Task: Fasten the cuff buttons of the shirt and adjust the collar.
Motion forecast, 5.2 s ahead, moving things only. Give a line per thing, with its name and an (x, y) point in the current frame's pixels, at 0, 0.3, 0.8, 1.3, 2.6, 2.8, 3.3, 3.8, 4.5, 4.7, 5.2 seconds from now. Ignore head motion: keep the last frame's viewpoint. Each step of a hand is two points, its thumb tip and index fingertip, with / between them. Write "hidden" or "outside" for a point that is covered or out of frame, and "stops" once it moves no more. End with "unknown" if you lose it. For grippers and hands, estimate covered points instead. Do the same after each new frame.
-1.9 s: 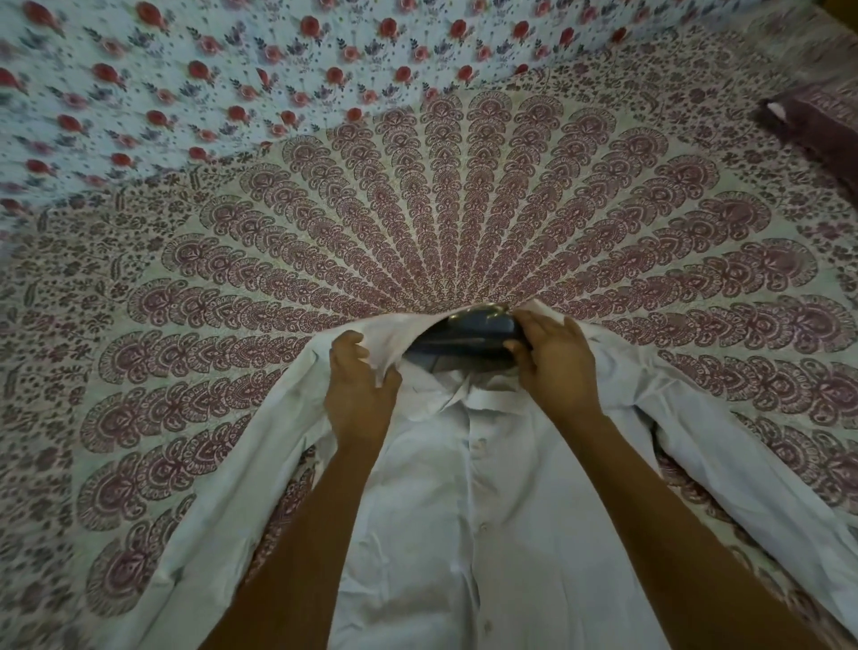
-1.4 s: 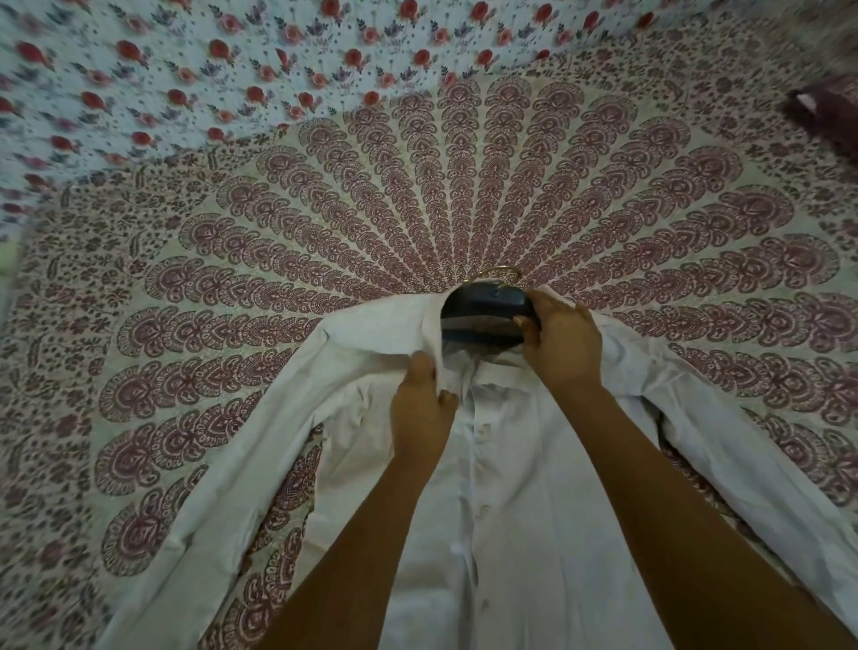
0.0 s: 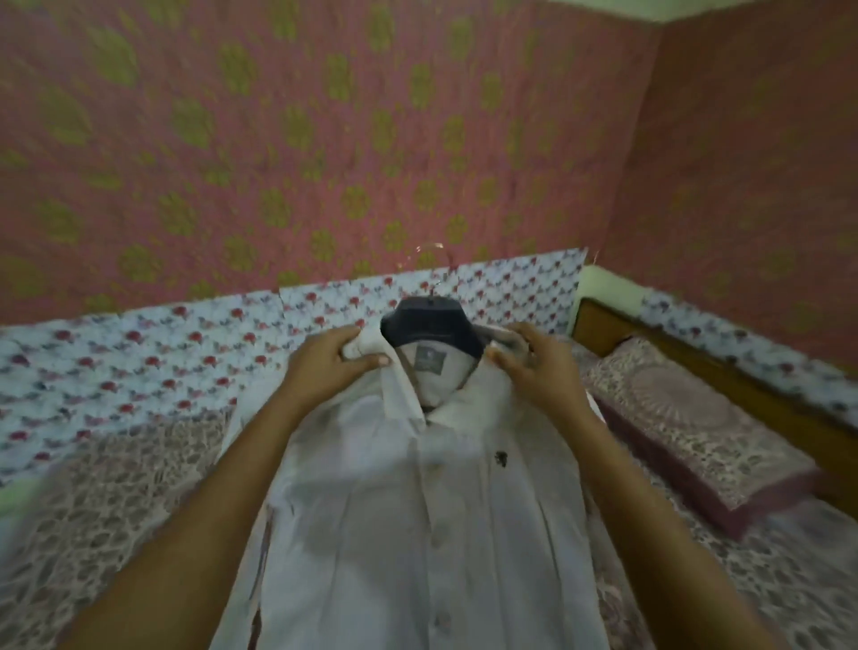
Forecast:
white button-up shirt: (432, 509) (444, 460) (541, 489) (586, 532) (442, 572) (440, 585) (474, 606) (507, 640) (510, 595) (512, 581) (527, 586)
black hanger with metal hook: (430, 319) (489, 161) (570, 77) (587, 129) (475, 214) (480, 225) (494, 228) (545, 232) (536, 245) (542, 242) (545, 261)
left hand: (391, 360)/(378, 351) (424, 208)/(380, 230) (496, 163)/(402, 200) (515, 232)/(441, 249) (271, 290)/(273, 286) (247, 277)/(245, 285) (230, 361)/(216, 341) (172, 288)/(164, 290) (266, 334)/(259, 319) (268, 320)/(262, 326) (354, 328)/(381, 301)
right hand: (488, 344)/(499, 326) (604, 224)/(615, 257) (705, 228)/(723, 169) (746, 292)/(715, 235) (587, 308)/(624, 325) (604, 327)/(620, 317) (631, 326)/(643, 296) (706, 349)/(723, 362) (668, 342)/(734, 370) (654, 334)/(740, 363) (666, 343)/(703, 354)

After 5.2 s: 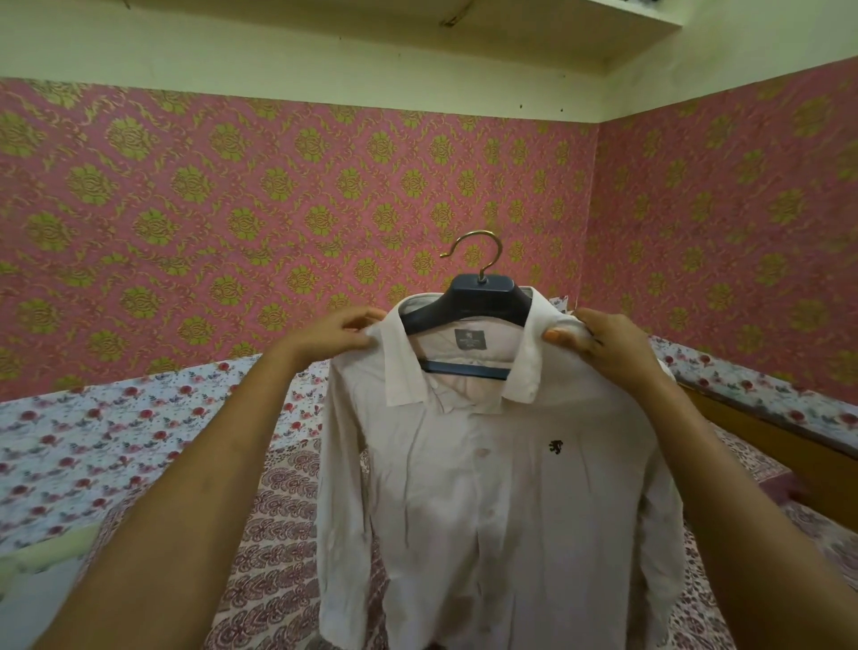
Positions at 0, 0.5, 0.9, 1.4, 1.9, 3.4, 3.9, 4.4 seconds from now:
white button-up shirt: (485, 482) (469, 462) (458, 461) (458, 463) (450, 464) (480, 463) (498, 450) (537, 521)
black hanger with metal hook: (480, 296) (467, 271) (464, 259) (473, 265) (471, 269) (493, 231) (530, 204) (631, 238)
left hand: (378, 342)/(392, 326) (394, 327)/(390, 315) (387, 318)/(380, 310) (381, 322)/(380, 311) (376, 324)/(376, 313) (431, 286)/(405, 281) (455, 268)/(430, 266) (515, 302)/(500, 297)
right hand: (540, 332)/(576, 342) (592, 331)/(598, 322) (616, 351)/(620, 350) (605, 349)/(610, 351) (577, 320)/(582, 324) (531, 279)/(577, 292) (569, 258)/(621, 285) (678, 313)/(758, 360)

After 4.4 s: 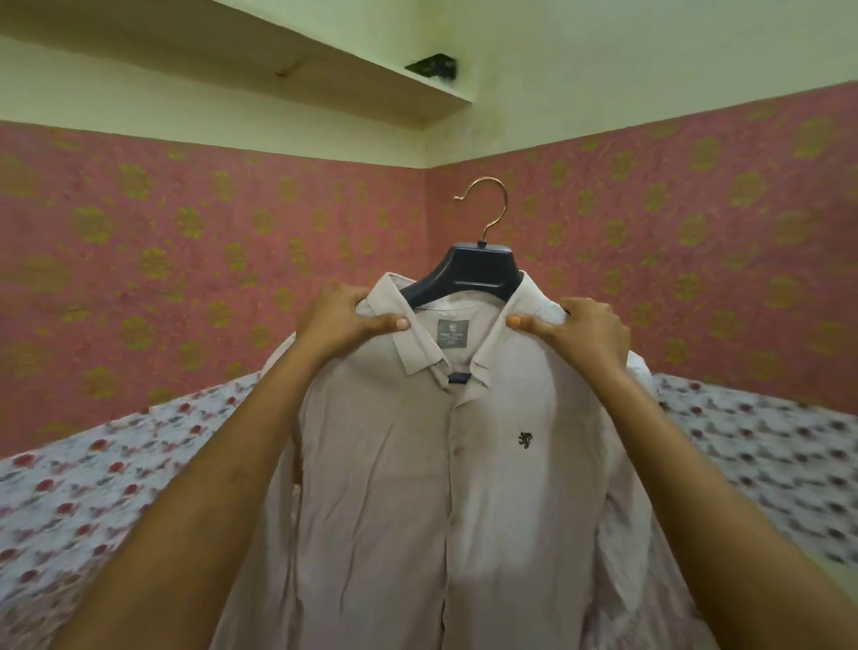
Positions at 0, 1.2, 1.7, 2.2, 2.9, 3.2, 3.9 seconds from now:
white button-up shirt: (453, 476) outside outside outside outside outside outside
black hanger with metal hook: (477, 267) outside outside outside outside outside outside
left hand: (413, 318)/(394, 317) outside outside outside outside outside outside

